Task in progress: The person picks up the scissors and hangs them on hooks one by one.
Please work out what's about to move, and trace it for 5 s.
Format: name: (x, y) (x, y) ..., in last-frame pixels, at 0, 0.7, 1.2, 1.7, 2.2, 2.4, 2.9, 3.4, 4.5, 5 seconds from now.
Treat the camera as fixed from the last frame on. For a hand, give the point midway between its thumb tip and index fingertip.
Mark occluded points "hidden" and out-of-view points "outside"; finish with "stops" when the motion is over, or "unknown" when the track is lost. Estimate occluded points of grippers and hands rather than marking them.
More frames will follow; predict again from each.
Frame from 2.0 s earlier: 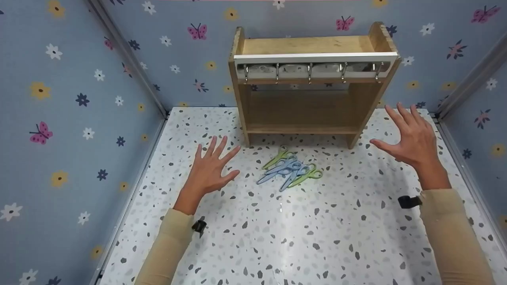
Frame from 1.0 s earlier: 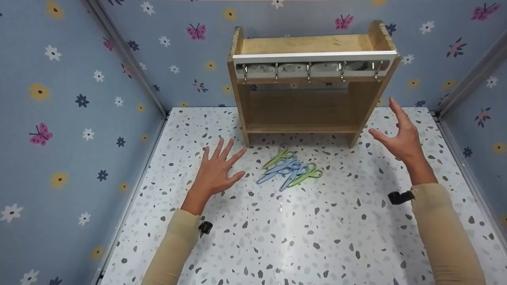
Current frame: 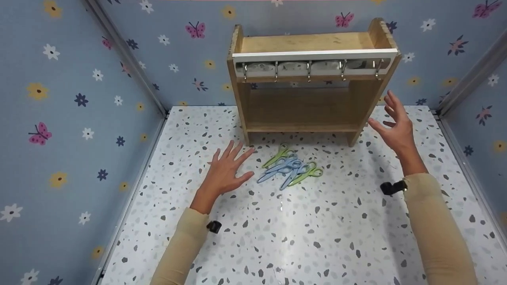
left hand: (247, 157) (255, 157) (260, 157) (264, 157) (268, 159) (269, 159) (271, 160) stops
right hand: (372, 102) (367, 98) (366, 96) stops

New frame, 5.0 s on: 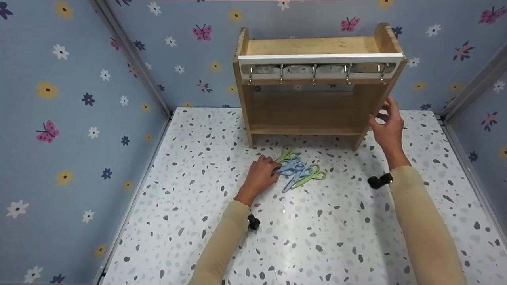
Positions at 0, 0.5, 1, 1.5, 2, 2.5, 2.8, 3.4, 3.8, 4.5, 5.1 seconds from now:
light blue scissors: (287, 167) (287, 167) (288, 167) (288, 167) (288, 167) (288, 168) (288, 167) (289, 159) (289, 154) (285, 146) (278, 135)
left hand: (274, 165) (275, 165) (274, 166) (274, 167) (273, 168) (273, 169) (273, 167) (272, 162) (271, 159) (268, 153) (263, 142)

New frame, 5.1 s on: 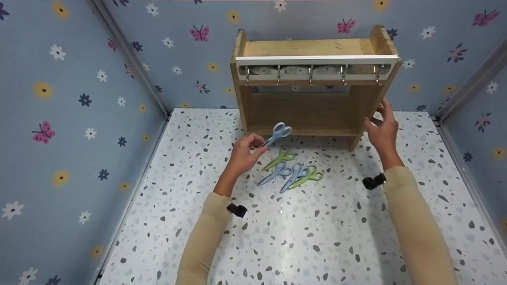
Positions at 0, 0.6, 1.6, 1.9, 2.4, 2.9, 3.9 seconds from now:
light blue scissors: (276, 135) (268, 128) (256, 113) (254, 110) (251, 104) (249, 98) (249, 98)
left hand: (260, 142) (254, 135) (243, 123) (242, 119) (240, 115) (238, 110) (238, 111)

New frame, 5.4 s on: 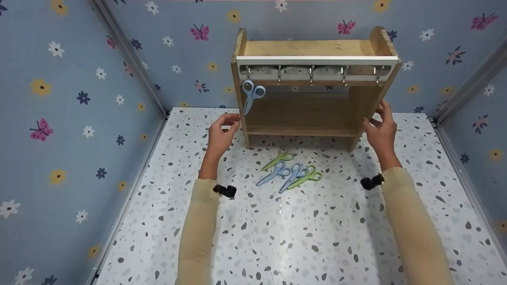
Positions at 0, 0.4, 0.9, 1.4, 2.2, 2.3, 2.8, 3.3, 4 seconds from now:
left hand: (233, 115) (233, 119) (235, 124) (239, 129) (246, 134) (247, 134) (250, 136) (256, 141) (260, 147)

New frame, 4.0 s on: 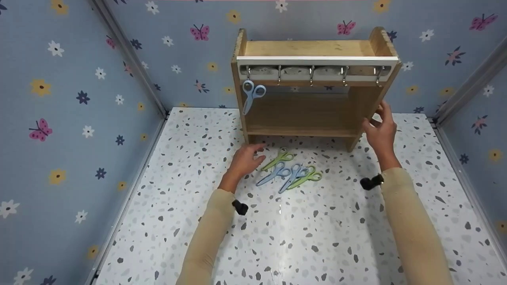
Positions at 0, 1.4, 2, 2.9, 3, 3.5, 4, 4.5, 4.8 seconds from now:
left hand: (260, 147) (269, 155) (270, 157) stops

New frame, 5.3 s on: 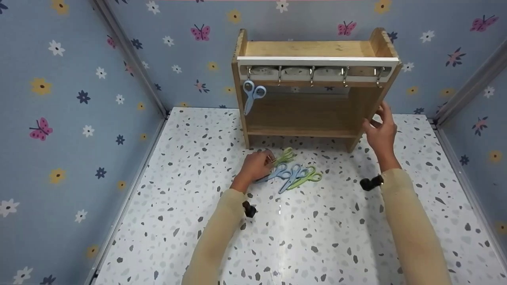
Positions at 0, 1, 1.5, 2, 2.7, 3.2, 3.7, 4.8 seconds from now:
green scissors: (281, 158) (283, 151) (284, 146) (284, 140) (283, 129) (280, 120) (278, 113) (278, 101)
left hand: (268, 159) (268, 153) (269, 148) (269, 143) (267, 134) (264, 127) (263, 121) (265, 110)

